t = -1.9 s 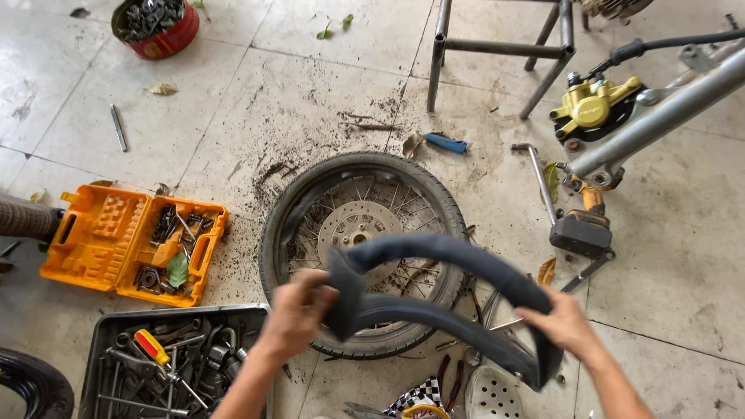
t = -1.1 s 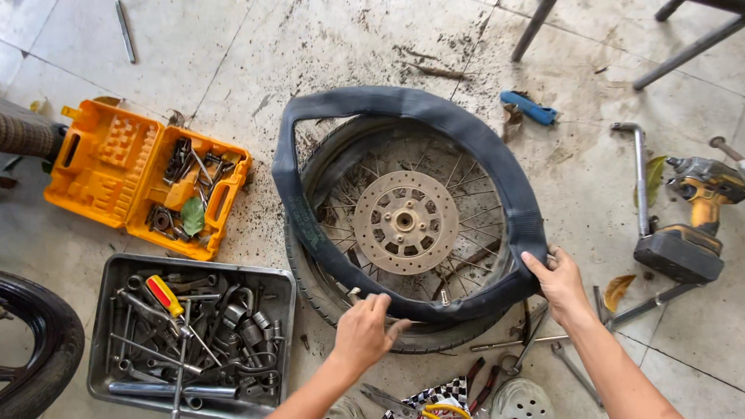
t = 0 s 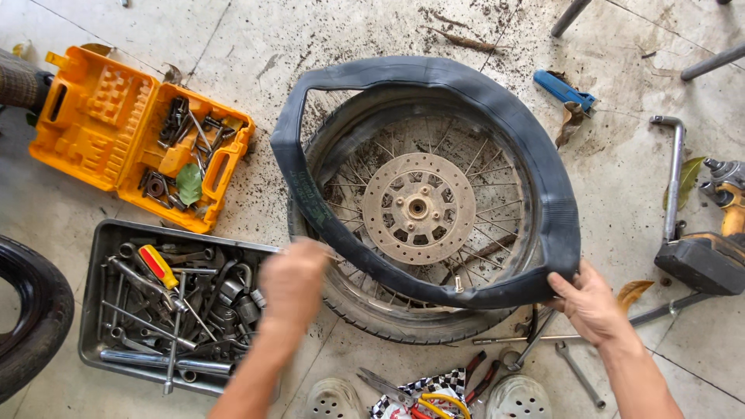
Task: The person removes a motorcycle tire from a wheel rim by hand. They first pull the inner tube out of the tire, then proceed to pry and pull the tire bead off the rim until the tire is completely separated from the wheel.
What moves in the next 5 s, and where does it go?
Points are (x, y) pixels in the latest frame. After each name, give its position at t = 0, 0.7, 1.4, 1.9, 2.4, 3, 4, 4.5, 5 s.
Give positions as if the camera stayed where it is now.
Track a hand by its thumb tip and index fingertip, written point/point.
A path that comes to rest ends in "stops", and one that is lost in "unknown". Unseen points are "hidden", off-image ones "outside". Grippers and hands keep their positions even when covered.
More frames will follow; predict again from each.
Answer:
black rubber inner tube: (307, 198) (316, 191) (317, 203) (321, 192) (321, 192) (325, 188) (326, 188) stops
left hand: (303, 253)/(319, 258) (430, 281)/(423, 281) (432, 279)/(434, 276) (460, 357)/(451, 313) (441, 358)/(425, 327) (422, 339)/(419, 340) (423, 337)/(423, 335) (425, 334)/(426, 325) (420, 364)/(424, 324)
right hand: (551, 277)/(552, 258) (509, 260)/(538, 261) (490, 344)/(481, 308) (502, 311)/(477, 300) (493, 346)/(479, 327) (453, 290)/(452, 293) (451, 356)/(466, 324) (481, 355)/(467, 329) (479, 356)/(449, 304)

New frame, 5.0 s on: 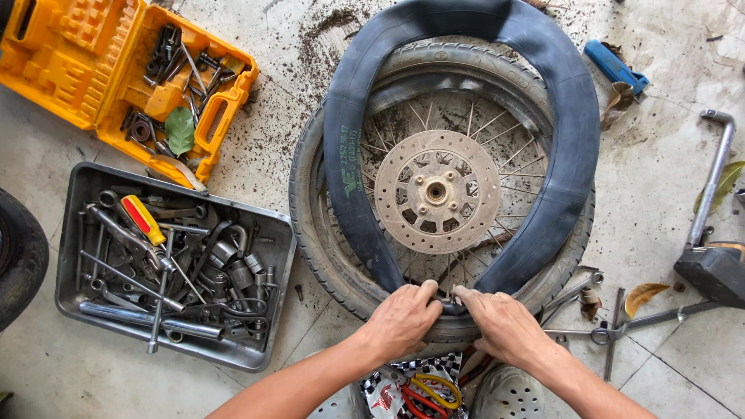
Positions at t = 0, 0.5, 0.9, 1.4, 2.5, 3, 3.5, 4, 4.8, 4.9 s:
black rubber inner tube: (345, 157) (351, 163) (352, 168) (349, 168) (339, 174) (349, 185) (351, 164) (426, 93) (546, 237) (542, 235)
left hand: (422, 347)/(431, 308) (421, 339)/(426, 311) (426, 342)/(425, 315) (416, 340)/(421, 313) (409, 332)/(426, 304) (399, 342)/(402, 321) (374, 312)/(373, 312) (288, 170)/(288, 144) (353, 70)/(372, 31) (361, 66)/(380, 26)
right hand: (483, 344)/(459, 289) (479, 343)/(470, 315) (480, 348)/(466, 315) (474, 349)/(476, 320) (474, 350)/(474, 326) (495, 320)/(484, 323) (451, 352)/(449, 326) (502, 302)/(501, 282) (486, 160)/(487, 137) (469, 127)/(470, 104)

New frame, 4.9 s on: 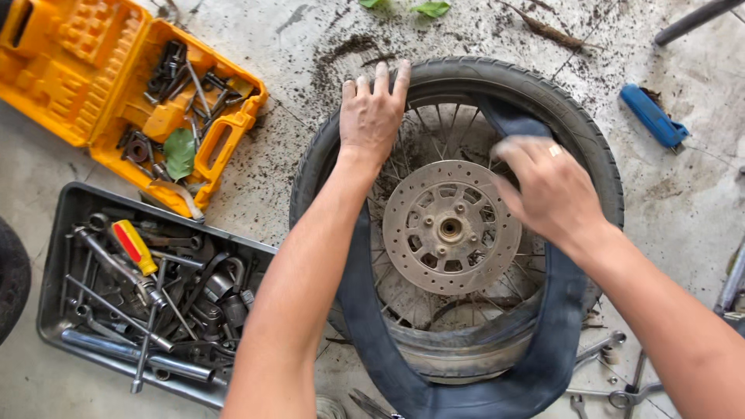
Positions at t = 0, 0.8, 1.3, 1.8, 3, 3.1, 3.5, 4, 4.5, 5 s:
black rubber inner tube: (563, 291) (551, 272) (555, 277) (550, 278) (538, 291) (539, 291) (546, 285) (542, 286) stops
left hand: (379, 99)/(403, 60) (473, 141)/(471, 104) (490, 151)/(484, 94) (489, 140)/(481, 98) (482, 140)/(484, 99) (483, 137)/(484, 98) (481, 138)/(483, 99) (481, 123)/(483, 98) (484, 140)/(490, 102) (479, 135)/(491, 106)
right hand: (494, 178)/(498, 155) (505, 101)/(510, 70) (516, 111)/(517, 74) (507, 86)/(505, 83) (489, 142)/(498, 104) (488, 138)/(499, 104) (493, 148)/(499, 106) (498, 149)/(500, 105) (500, 152)/(499, 114) (502, 148)/(502, 99)

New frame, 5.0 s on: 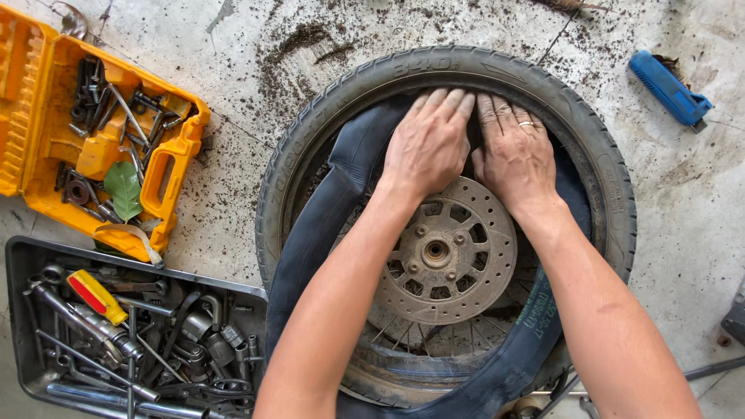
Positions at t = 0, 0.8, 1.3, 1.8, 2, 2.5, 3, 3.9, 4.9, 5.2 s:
black rubber inner tube: (538, 314) (535, 319) (532, 307) (529, 295) (534, 296) (535, 300) (532, 302) (541, 285) (533, 295) (536, 297)
left hand: (457, 138)/(468, 99) (463, 154)/(466, 90) (464, 134)/(472, 89) (458, 140)/(472, 89) (457, 138)/(473, 88) (464, 111)/(473, 88) (466, 107)/(474, 86) (455, 116)/(468, 103) (453, 113)/(469, 98) (449, 122)/(472, 96)
right hand: (486, 148)/(481, 92) (484, 144)/(480, 92) (493, 116)/(481, 99) (505, 142)/(493, 105) (506, 136)/(492, 102) (501, 131)/(489, 105) (498, 139)/(490, 106) (506, 141)/(485, 110) (500, 138)/(491, 112) (502, 140)/(493, 113)

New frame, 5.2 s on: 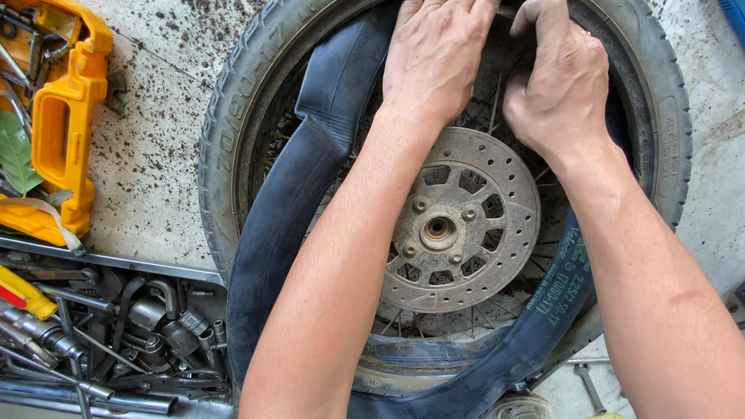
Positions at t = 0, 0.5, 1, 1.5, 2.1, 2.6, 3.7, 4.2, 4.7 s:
black rubber inner tube: (561, 285) (557, 297) (551, 302) (550, 300) (541, 304) (538, 303) (554, 286) stops
left hand: (458, 50)/(495, 8) (469, 35)/outside (485, 29)/outside (490, 29)/outside (476, 30)/(491, 14) (472, 37)/(498, 4) (469, 31)/(491, 13) unknown
right hand: (532, 76)/(525, 34) (502, 57)/(519, 23) (492, 35)/(506, 29) (488, 22)/(503, 28) (511, 20)/(508, 27) (525, 22)/(528, 5) (521, 40)/(521, 11) (522, 52)/(523, 16) (522, 45)/(519, 18)

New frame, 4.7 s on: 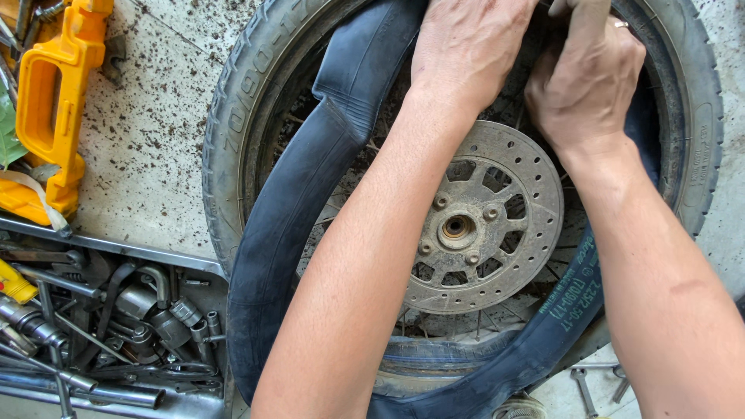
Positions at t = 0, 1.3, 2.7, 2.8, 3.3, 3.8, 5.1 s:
black rubber inner tube: (577, 293) (575, 296) (589, 283) (592, 278) (601, 264) (563, 260) (576, 279)
spoked motorcycle wheel with tire and brake disc: (458, 228) (452, 222) (454, 217) (455, 218) (454, 220) (429, 221) (447, 216)
left hand: (510, 16)/(528, 4) (490, 25)/(522, 3) (473, 85)/(494, 8) (469, 88)/(489, 7) (476, 85)/outside (473, 55)/(473, 9) (469, 40)/(483, 4)
right hand: (561, 40)/(563, 9) (557, 56)/(562, 18) (585, 92)/(621, 25) (571, 33)/outside (581, 8)/outside outside/(718, 265) (509, 55)/(516, 49)

